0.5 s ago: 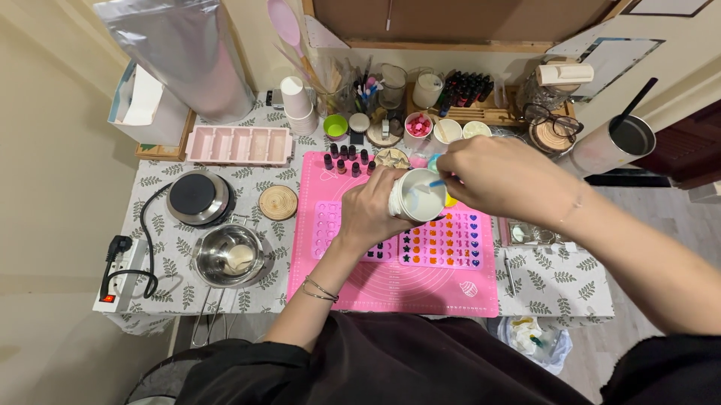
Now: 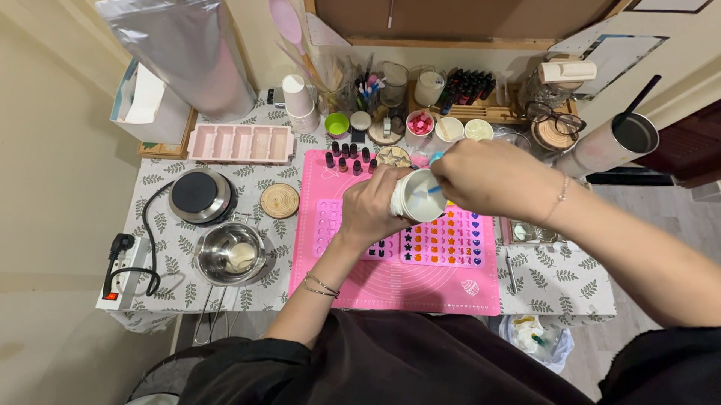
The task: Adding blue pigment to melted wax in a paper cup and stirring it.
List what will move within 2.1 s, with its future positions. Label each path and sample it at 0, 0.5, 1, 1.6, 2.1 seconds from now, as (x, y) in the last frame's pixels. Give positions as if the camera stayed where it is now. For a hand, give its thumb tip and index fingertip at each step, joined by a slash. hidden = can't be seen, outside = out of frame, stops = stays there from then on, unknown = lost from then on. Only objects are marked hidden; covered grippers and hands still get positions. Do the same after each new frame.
blue stirring stick: (434, 190) (425, 175) (432, 176) (439, 183) (440, 183)
left hand: (427, 208)/(407, 172) (434, 210)/(403, 167) (431, 223)/(413, 167) (434, 215)/(416, 160) (435, 211)/(417, 158)
right hand: (445, 186)/(453, 185) (443, 176)/(447, 175) (448, 179)/(452, 172) (467, 184)/(467, 186) (457, 180)/(463, 181)

